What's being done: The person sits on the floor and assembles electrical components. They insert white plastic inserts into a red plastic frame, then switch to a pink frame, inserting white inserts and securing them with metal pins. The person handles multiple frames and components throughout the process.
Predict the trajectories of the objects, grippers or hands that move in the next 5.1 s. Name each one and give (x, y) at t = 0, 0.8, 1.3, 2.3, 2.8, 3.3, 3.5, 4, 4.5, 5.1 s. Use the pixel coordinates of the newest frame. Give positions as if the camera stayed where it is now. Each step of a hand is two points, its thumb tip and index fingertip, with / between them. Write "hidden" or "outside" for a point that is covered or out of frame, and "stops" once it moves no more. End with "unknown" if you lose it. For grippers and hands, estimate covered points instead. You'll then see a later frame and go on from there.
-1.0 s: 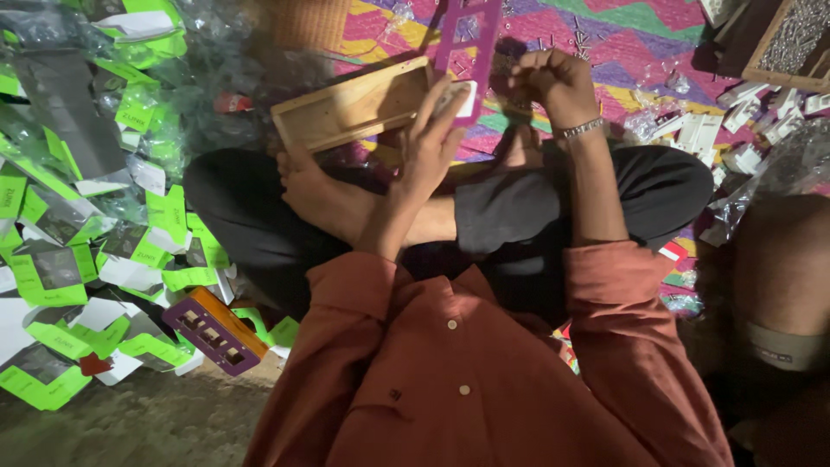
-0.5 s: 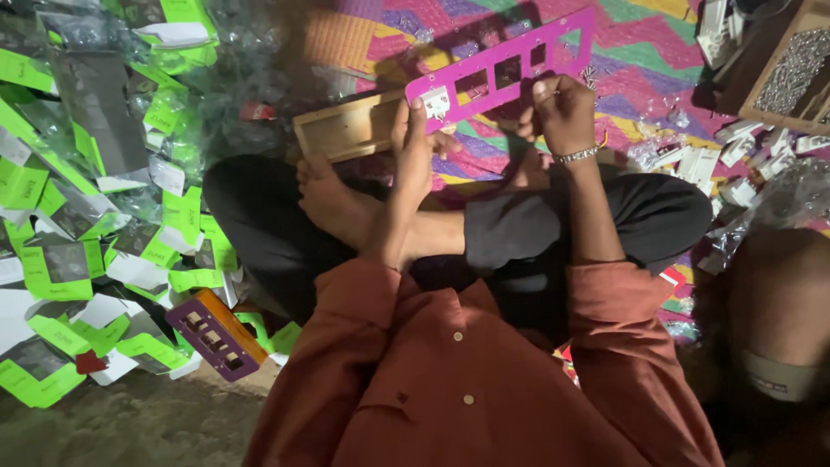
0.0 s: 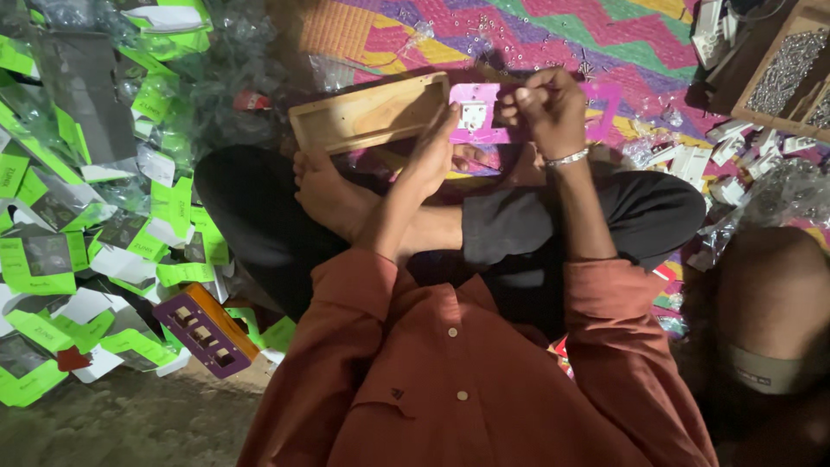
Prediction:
pink plastic switch frame: (525, 119) (520, 139) (516, 141) (513, 143) (510, 153) (515, 144) (514, 137) (517, 103) (502, 82) (503, 69)
white socket insert: (473, 115) (474, 132) (469, 131) (471, 133) (471, 143) (470, 133) (468, 128) (450, 117) stops
left hand: (454, 104)/(464, 97) (464, 115)/(477, 124) (461, 114)/(474, 123) (464, 113)/(476, 124) (467, 125)/(476, 138) (462, 114)/(473, 119) (461, 107)/(472, 111) (447, 115)/(460, 109) (445, 115)/(452, 114) (444, 119)/(450, 103)
right hand: (520, 88)/(525, 85) (480, 118)/(481, 107) (477, 115)/(477, 106) (474, 117)/(472, 107) (478, 128)/(470, 119) (484, 118)/(481, 111) (482, 112)/(485, 106) (467, 114)/(474, 108) (466, 107)/(466, 99) (463, 117)/(469, 107)

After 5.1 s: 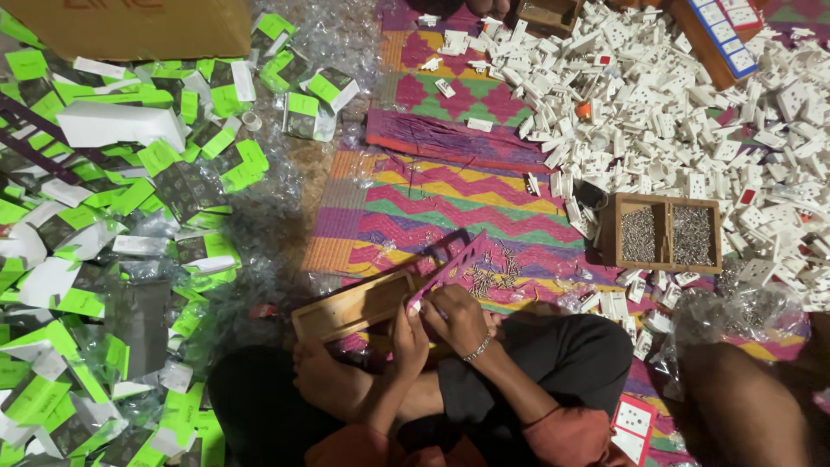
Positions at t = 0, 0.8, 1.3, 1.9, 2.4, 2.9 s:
pink plastic switch frame: (450, 269) (444, 266) (445, 260) (444, 267) (445, 274) (417, 325)
left hand: (413, 310)/(417, 297) (420, 304)/(419, 291) (420, 301)/(420, 289) (419, 306)/(423, 295) (414, 333)/(413, 321) (408, 344)/(410, 330)
right hand: (425, 306)/(428, 298) (426, 305)/(432, 297) (427, 301)/(433, 293) (430, 303)/(435, 296) (425, 326)/(430, 317) (427, 327)/(427, 315)

